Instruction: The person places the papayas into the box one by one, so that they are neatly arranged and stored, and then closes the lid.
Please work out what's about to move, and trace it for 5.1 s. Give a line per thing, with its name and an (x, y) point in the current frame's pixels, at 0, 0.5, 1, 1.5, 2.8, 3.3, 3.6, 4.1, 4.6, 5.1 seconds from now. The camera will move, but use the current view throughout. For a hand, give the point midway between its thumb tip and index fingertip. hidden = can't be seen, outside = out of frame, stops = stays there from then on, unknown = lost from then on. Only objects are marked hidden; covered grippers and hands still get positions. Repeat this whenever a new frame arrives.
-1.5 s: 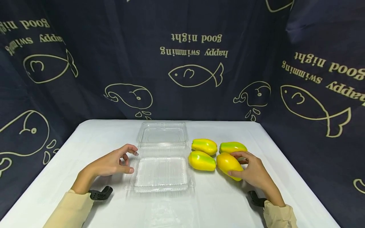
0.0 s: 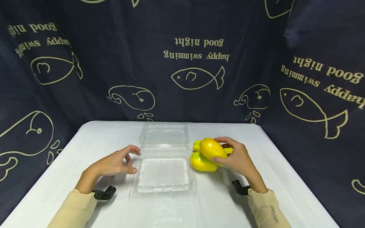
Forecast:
yellow papaya: (213, 151) (199, 149) (182, 151) (169, 159) (154, 175) stops
right hand: (214, 150) (199, 149) (181, 150) (167, 158) (151, 174) stops

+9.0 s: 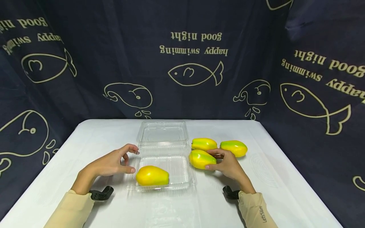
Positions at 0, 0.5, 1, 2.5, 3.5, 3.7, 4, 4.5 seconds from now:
yellow-green papaya: (202, 160) (202, 160) (204, 161) (203, 148) (179, 133) (173, 135) (168, 138) (158, 146)
right hand: (207, 161) (207, 161) (208, 161) (210, 147) (186, 133) (180, 135) (174, 139) (163, 146)

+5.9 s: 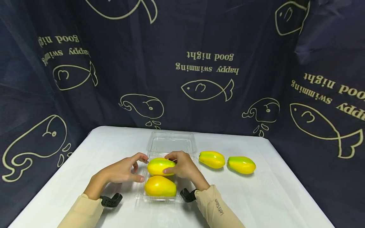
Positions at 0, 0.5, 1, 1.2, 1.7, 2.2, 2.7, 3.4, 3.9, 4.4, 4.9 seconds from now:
right hand: (164, 167) (164, 170) (164, 170) (164, 170) (167, 169) (172, 163) (176, 161) (190, 150) (200, 145) (210, 144) (212, 147)

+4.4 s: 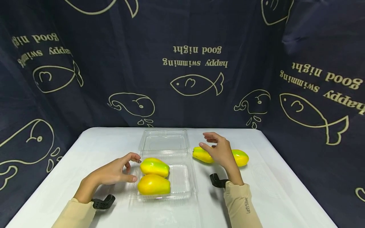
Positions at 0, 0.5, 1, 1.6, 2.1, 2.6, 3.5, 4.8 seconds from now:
yellow-green papaya: (204, 155) (204, 155) (204, 155) (205, 153) (205, 153) (205, 153) (207, 145) (196, 140)
right hand: (202, 140) (204, 142) (202, 147) (200, 151) (200, 152) (201, 151) (203, 145) (192, 139)

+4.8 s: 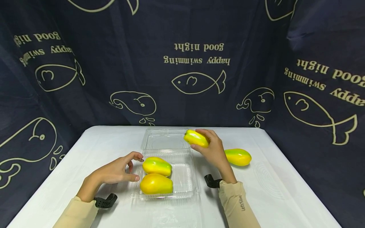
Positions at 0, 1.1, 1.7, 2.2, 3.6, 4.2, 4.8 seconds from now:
yellow-green papaya: (197, 139) (182, 149) (174, 154) (173, 158) (177, 162) stops
right hand: (194, 138) (179, 148) (170, 155) (168, 159) (175, 163) (175, 160) (182, 150)

